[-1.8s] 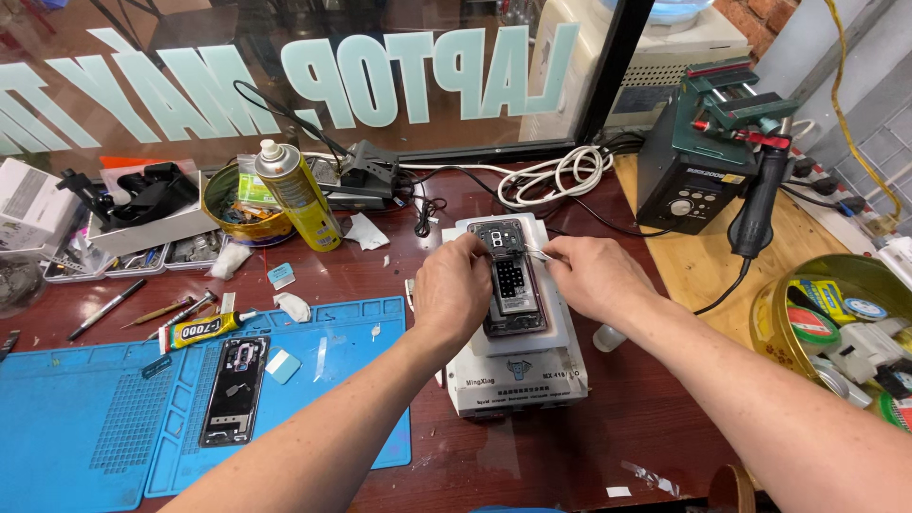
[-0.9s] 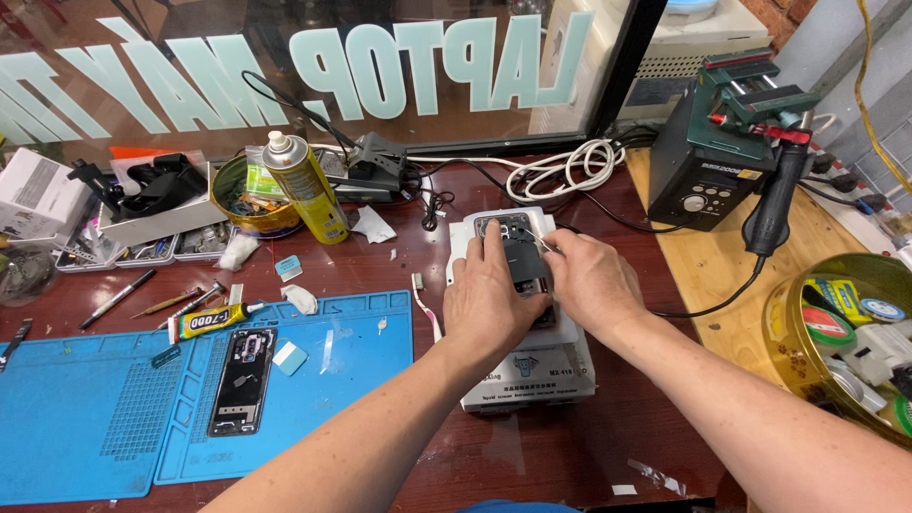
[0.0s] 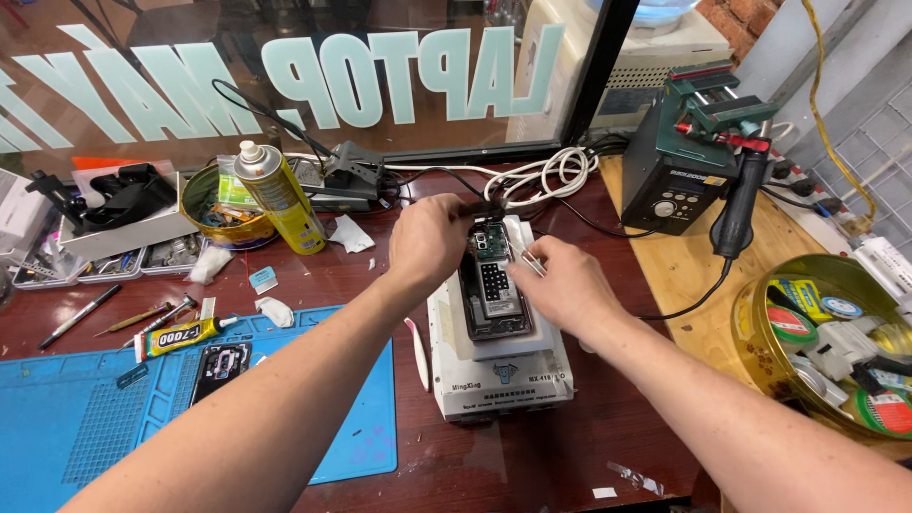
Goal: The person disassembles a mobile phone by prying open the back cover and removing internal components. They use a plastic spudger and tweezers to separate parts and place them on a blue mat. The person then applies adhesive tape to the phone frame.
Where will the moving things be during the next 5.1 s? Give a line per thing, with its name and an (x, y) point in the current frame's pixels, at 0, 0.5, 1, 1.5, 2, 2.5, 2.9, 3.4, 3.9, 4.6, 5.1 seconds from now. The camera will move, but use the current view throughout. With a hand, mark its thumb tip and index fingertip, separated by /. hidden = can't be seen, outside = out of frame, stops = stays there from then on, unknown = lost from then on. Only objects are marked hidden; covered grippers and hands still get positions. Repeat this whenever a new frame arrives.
black inner phone cover with charging coil: (482, 211) (415, 176) (330, 244) (271, 285) (254, 286) (239, 292) (228, 293) (225, 289) (245, 299) (315, 345) (235, 387)
straight metal tweezers: (533, 264) (514, 277) (423, 258) (365, 305) (359, 305) (350, 308) (344, 304) (347, 302) (353, 296) (387, 292) (335, 313)
left hand: (466, 219)/(466, 211) (421, 192)/(420, 201) (355, 251)/(353, 263) (308, 297)/(314, 300) (299, 301)/(303, 298) (291, 309)/(294, 297) (290, 311)/(299, 296) (290, 302)/(299, 290) (290, 325)/(287, 320) (282, 313)/(357, 307) (222, 383)/(233, 369)
right hand: (513, 269)/(530, 260) (505, 295)/(504, 269) (386, 243)/(393, 242) (327, 293)/(340, 297) (321, 299)/(324, 296) (313, 304)/(323, 305) (304, 305)/(313, 303) (304, 302)/(313, 299) (322, 307)/(334, 306) (383, 320)/(375, 318) (324, 338)/(334, 336)

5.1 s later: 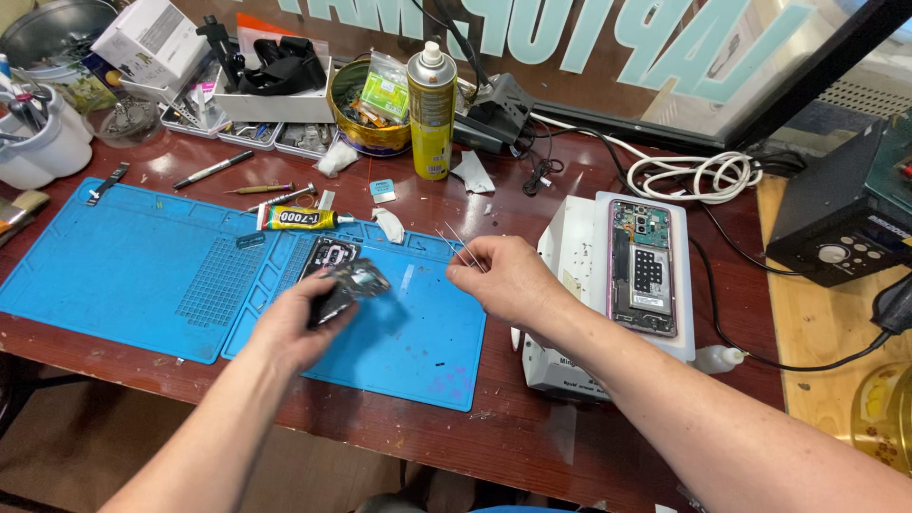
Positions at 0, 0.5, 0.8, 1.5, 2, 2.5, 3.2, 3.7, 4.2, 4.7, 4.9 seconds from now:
black inner phone cover with charging coil: (346, 289) (320, 277) stops
straight metal tweezers: (467, 254) (512, 243) (690, 214) (725, 233) (637, 199) (626, 200) (650, 198) (675, 198) (644, 206) (627, 202) (708, 207)
left hand: (328, 281)/(337, 271) (298, 276)/(283, 268) (389, 249)/(373, 232) (639, 336)/(592, 247) (630, 328)/(597, 242) (633, 330)/(610, 248) (661, 364)/(641, 293) (680, 345)/(667, 282) (650, 340)/(629, 299) (649, 341)/(620, 300) (660, 345)/(635, 289)
right hand: (454, 275)/(458, 276) (501, 266)/(496, 260) (669, 231)/(658, 211) (674, 255)/(670, 228) (630, 222)/(613, 192) (627, 233)/(604, 203) (635, 221)/(622, 198) (652, 222)/(644, 203) (634, 228)/(618, 200) (628, 225)/(604, 195) (667, 235)/(661, 216)

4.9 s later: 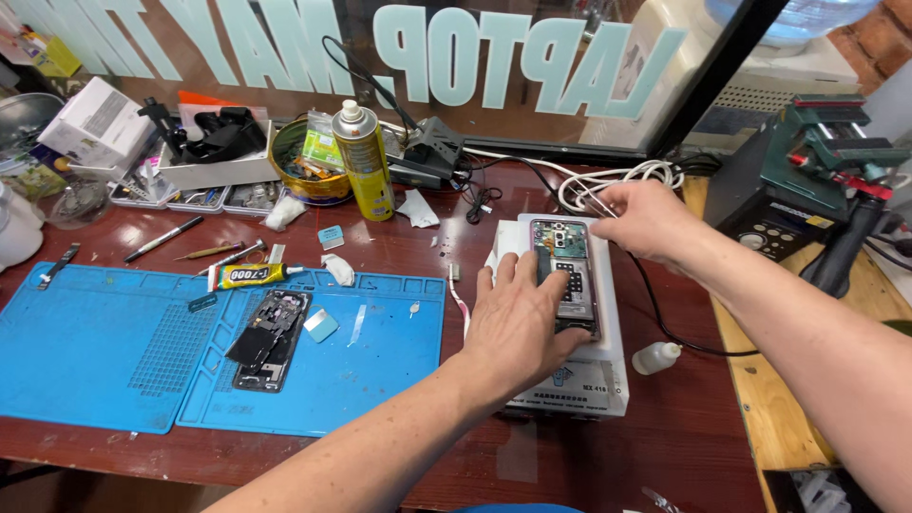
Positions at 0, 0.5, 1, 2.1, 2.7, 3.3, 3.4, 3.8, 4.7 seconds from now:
straight metal tweezers: (604, 207) (606, 248) (562, 212) (388, 356) (394, 345) (402, 333) stops
small gold screwdriver: hidden hidden hidden hidden hidden hidden (638, 377) (611, 236) (404, 330)
left hand: (583, 343)/(556, 292) (590, 344)/(572, 285) (543, 260)/(534, 245) (382, 359)/(380, 351) (451, 313)/(444, 310) (427, 347)/(427, 344) (429, 348)/(429, 348) (497, 264)/(509, 285) (385, 352)/(389, 345)
right hand: (589, 236)/(583, 220) (582, 272)/(592, 269) (554, 227)/(548, 221) (543, 239)/(539, 226) (629, 388)/(632, 378) (635, 406)/(632, 401) (644, 402)/(643, 400) (615, 284)/(615, 269) (448, 313)/(451, 312)

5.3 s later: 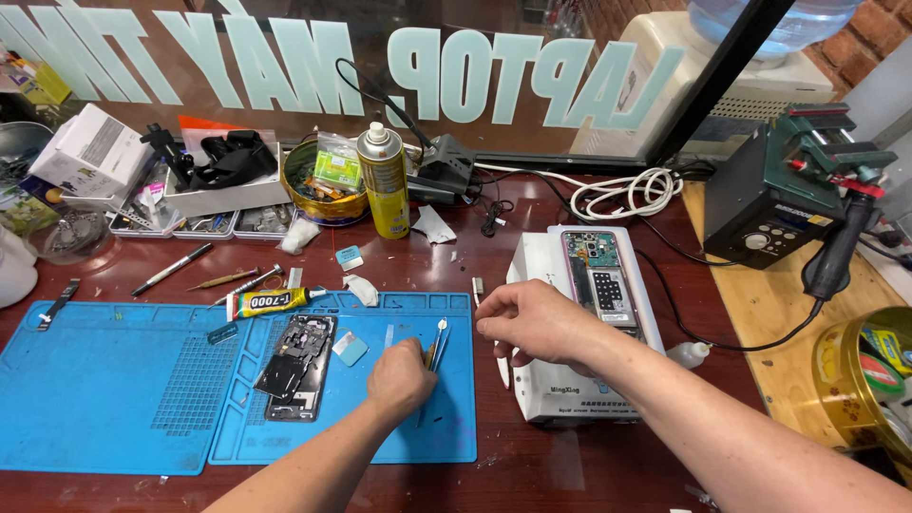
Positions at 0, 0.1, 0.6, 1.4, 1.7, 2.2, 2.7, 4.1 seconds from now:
small gold screwdriver: (429, 356) (431, 349) (430, 354) (430, 363) (428, 363) (403, 370) stops
yellow T-7000 glue tube: (269, 302) (269, 302) (269, 302) (269, 302) (269, 302) (287, 288) (277, 282) (372, 370)
left hand: (422, 370)/(419, 361) (432, 354)/(424, 350) (472, 341)/(465, 350) (431, 392)/(416, 380) (424, 379)/(410, 379) (283, 307)/(282, 277) (275, 299)/(267, 279) (337, 344)/(293, 311)
right hand: (480, 326)/(478, 326) (477, 325)/(477, 323) (479, 340)/(474, 334) (488, 389)/(483, 384) (483, 394)/(481, 389) (415, 420)/(425, 365) (394, 427)/(410, 378) (401, 418)/(414, 389)

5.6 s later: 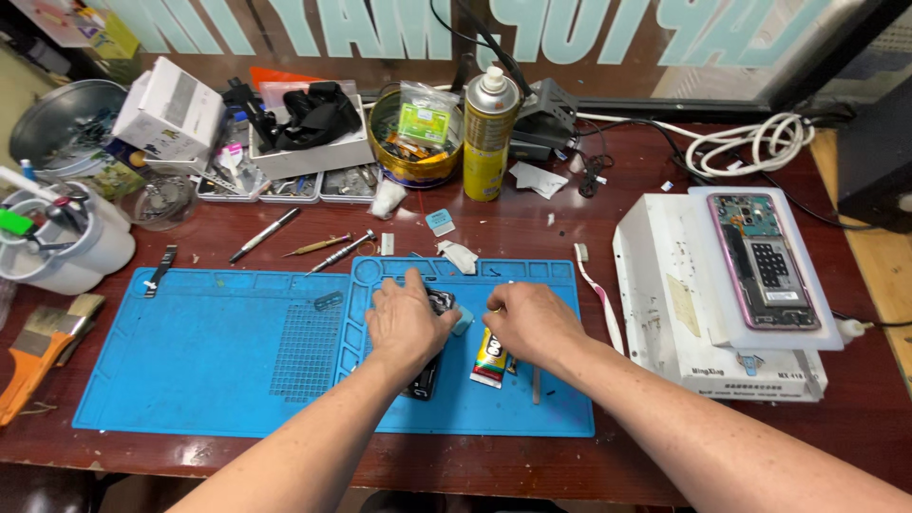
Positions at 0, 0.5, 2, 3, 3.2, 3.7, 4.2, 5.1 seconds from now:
curved tweezers with perforated handle: hidden hidden hidden (277, 160) (350, 201) (470, 292) (546, 315) (592, 329)
thin flat silver pry tool: hidden hidden hidden (228, 161) (294, 193) (443, 279) (490, 293) (553, 274)
left hand: (457, 315)/(415, 281) (373, 234)/(378, 252) (187, 216)/(195, 227) (240, 199)/(252, 193) (298, 228)/(310, 225) (443, 294)/(446, 299) (484, 310)/(488, 308) (542, 287)/(550, 291)
right hand: (488, 318)/(492, 309) (378, 228)/(378, 244) (257, 179)/(269, 162) (211, 172)/(222, 174) (289, 207)/(297, 212) (450, 277)/(451, 280) (537, 302)/(532, 309) (545, 268)/(538, 282)

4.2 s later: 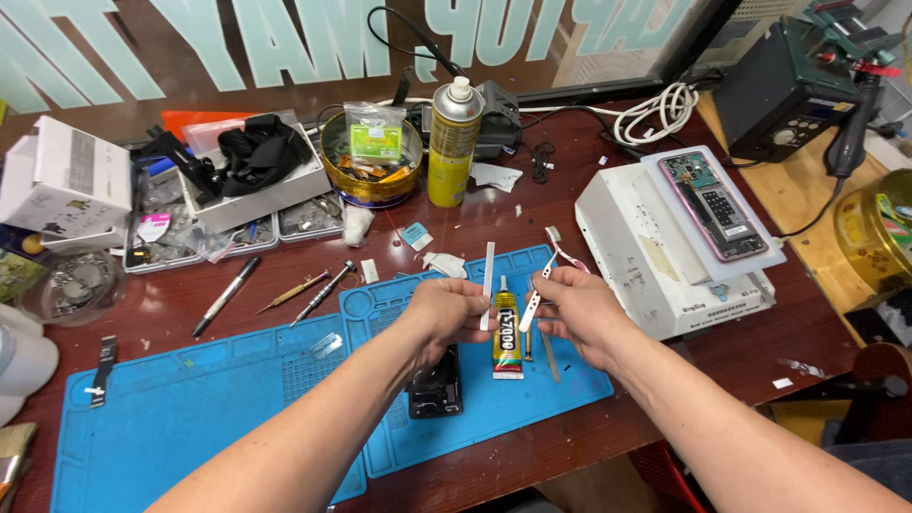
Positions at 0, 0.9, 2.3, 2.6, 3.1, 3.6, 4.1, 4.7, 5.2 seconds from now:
curved tweezers with perforated handle: (537, 292) (572, 295) (572, 295) (572, 295) (572, 295) hidden hidden hidden hidden
thin flat silver pry tool: (487, 285) (542, 253) (392, 242) (413, 227) (526, 207) (806, 133) (784, 165) (782, 161) (781, 158)
left hand: (487, 302)/(488, 300) (535, 267)/(541, 269) (247, 234)/(251, 225) (341, 203)/(352, 210) (500, 176)/(497, 184) (744, 192)/(685, 157) (762, 242)/(688, 187) (756, 245)/(698, 200) (765, 241)/(704, 196)
right hand: (536, 281)/(532, 289) (538, 248)/(533, 263) (384, 235)/(383, 250) (405, 219)/(396, 230) (525, 211)/(519, 225) (791, 132)/(775, 137) (777, 167)/(756, 174) (749, 175)/(743, 177) (772, 162)/(756, 172)

